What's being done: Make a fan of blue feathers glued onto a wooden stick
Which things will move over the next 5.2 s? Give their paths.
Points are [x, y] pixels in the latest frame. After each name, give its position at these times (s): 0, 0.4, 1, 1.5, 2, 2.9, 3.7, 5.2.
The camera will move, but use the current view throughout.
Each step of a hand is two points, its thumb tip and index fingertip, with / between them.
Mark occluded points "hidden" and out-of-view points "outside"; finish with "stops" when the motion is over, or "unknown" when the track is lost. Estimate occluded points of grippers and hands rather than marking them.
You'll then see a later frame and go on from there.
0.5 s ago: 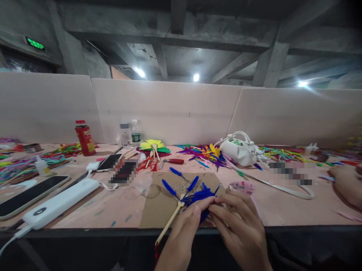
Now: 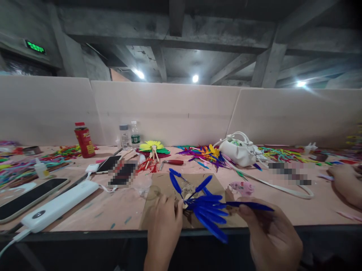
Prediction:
blue feather fan on a wooden stick: [201, 205] [204, 205] [211, 208] [212, 210] [215, 213] [217, 214] [218, 213] [226, 206]
blue feather: [252, 205] [251, 202] [245, 204] [238, 202] [236, 203] [235, 201] [231, 196] [228, 182]
left hand: [179, 199]/[179, 200] [186, 201]/[187, 211] [194, 203]/[196, 204] [195, 204]/[197, 209] [196, 208]/[198, 211] [202, 211]/[198, 212] [204, 210]/[195, 212] [207, 210]/[200, 221]
right hand: [240, 204]/[247, 202] [239, 202]/[247, 198] [236, 202]/[244, 198] [231, 202]/[239, 197] [231, 200]/[238, 195] [229, 199]/[237, 195] [227, 201]/[227, 197] [208, 213]/[205, 212]

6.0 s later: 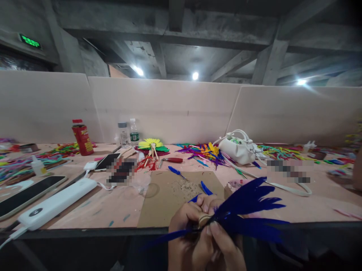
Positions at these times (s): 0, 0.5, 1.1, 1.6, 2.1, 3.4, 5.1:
blue feather fan on a wooden stick: [232, 215] [233, 211] [226, 203] [229, 204] [228, 208] [223, 203] [214, 197]
blue feather: [243, 196] [246, 191] [226, 179] [232, 181] [230, 185] [223, 183] [211, 177]
left hand: [213, 219]/[203, 231] [213, 218]/[205, 228] [207, 206]/[198, 216] [209, 206]/[207, 216] [209, 214]/[201, 226] [203, 209]/[198, 222] [199, 202]/[192, 214]
right hand: [206, 220]/[205, 207] [212, 214]/[210, 205] [205, 208]/[202, 204] [211, 201]/[209, 196] [210, 201]/[212, 201] [205, 198]/[208, 196] [201, 201]/[196, 200]

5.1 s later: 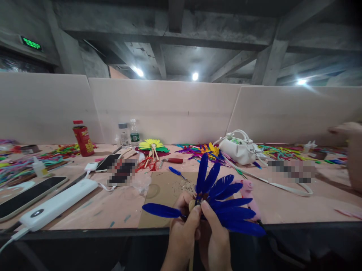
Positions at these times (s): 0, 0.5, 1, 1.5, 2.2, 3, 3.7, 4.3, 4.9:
blue feather fan on a wooden stick: [215, 197] [183, 190] [150, 182] [139, 182] [140, 176] [191, 189] [193, 194] stops
blue feather: [212, 177] [176, 165] [142, 165] [129, 167] [130, 161] [195, 174] [194, 184] stops
blue feather: [175, 172] [175, 172] [175, 172] [175, 172] [175, 170] [206, 177] [174, 201] [179, 203] [138, 222]
left hand: [200, 202]/[192, 214] [171, 188]/[165, 202] [144, 189]/[136, 200] [135, 191]/[129, 202] [138, 185]/[135, 194] [179, 196]/[169, 185] [185, 205]/[189, 207] [194, 217]/[200, 223] [169, 215]/[171, 217]
right hand: [201, 201]/[197, 200] [232, 197]/[227, 181] [216, 190]/[213, 188] [219, 196]/[212, 192] [179, 174]/[181, 170] [203, 197]/[203, 195] [199, 217]/[193, 213] [200, 226]/[193, 233] [205, 199]/[206, 207]

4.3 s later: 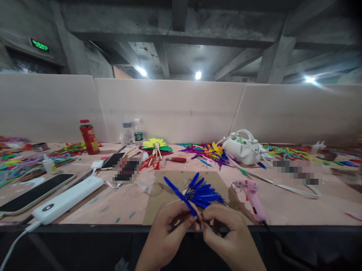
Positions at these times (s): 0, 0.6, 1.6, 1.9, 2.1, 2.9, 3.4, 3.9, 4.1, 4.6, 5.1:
blue feather fan on a wooden stick: [198, 193] [198, 193] [198, 193] [197, 189] [196, 182] [200, 201] [195, 203] [196, 207] [195, 207] [188, 185] [198, 185]
blue feather: [199, 184] [199, 184] [199, 184] [201, 174] [201, 163] hidden hidden hidden hidden [191, 165] [200, 162]
blue feather: [184, 200] [147, 218] [227, 196] [229, 191] [232, 195] [182, 173] [171, 178] [161, 179] [160, 178] [148, 181] [156, 179]
left hand: [198, 215]/[205, 222] [175, 212]/[176, 214] [197, 216]/[202, 229] [185, 200]/[186, 202] [188, 197]/[186, 206] [188, 202]/[190, 200] [188, 203]/[189, 205] [192, 203]/[192, 209] [191, 201]/[192, 210] [181, 191]/[183, 200] [190, 191]/[189, 202]
right hand: [204, 225]/[197, 231] [209, 198]/[210, 206] [212, 201]/[211, 212] [217, 197]/[216, 196] [219, 199]/[215, 198] [189, 177]/[195, 186] [186, 180]/[192, 188] [181, 184]/[188, 189] [178, 184]/[186, 190] [188, 225]/[184, 226] [190, 201]/[188, 201]

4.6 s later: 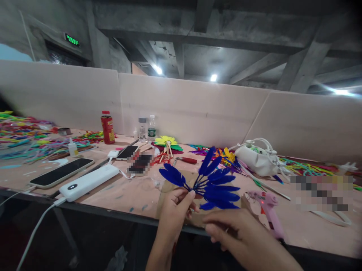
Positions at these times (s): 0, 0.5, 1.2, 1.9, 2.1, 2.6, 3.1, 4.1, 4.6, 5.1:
blue feather fan on a wooden stick: [208, 185] [219, 187] [221, 185] [219, 184] [217, 183] [216, 183] [232, 190] [220, 190] [215, 195] [219, 195]
blue feather: [213, 166] [223, 163] [223, 164] [221, 163] [219, 162] [217, 161] [221, 165] [228, 173] hidden hidden
blue feather: [175, 174] [180, 174] [183, 173] [182, 173] [180, 173] [180, 174] [206, 184] [257, 195] [245, 188] [228, 188]
left hand: [198, 190]/[198, 199] [210, 191]/[206, 202] [211, 189]/[208, 200] [209, 189]/[206, 198] [208, 189]/[205, 198] [206, 189]/[203, 201] [216, 202]/[215, 211] [210, 199]/[212, 194] [197, 202]/[204, 197] unknown
right hand: [205, 225]/[199, 226] [207, 201]/[203, 201] [208, 196]/[204, 202] [208, 197]/[202, 195] [207, 198]/[200, 193] [206, 210]/[196, 207] [218, 201]/[214, 194] [241, 200]/[238, 200] [237, 197]/[234, 205] [224, 197]/[219, 200]

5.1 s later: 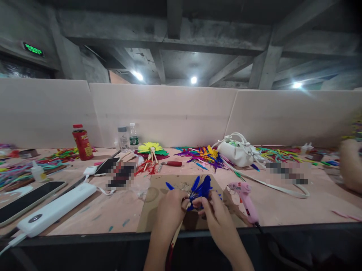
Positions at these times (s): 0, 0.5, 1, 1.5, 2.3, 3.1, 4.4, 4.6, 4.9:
blue feather: hidden hidden hidden hidden hidden [201, 174] [194, 174] [193, 174] [191, 172]
blue feather: [206, 187] [197, 188] [199, 188] [193, 189] [182, 199] [226, 198] [200, 182] [198, 180] [195, 178]
right hand: [202, 197]/[199, 201] [198, 200]/[195, 204] [197, 198]/[195, 204] [193, 201]/[195, 209] [193, 219]/[189, 220] [212, 202]/[213, 199] [202, 174]/[204, 168] [211, 171]/[210, 165] [214, 173]/[212, 168]

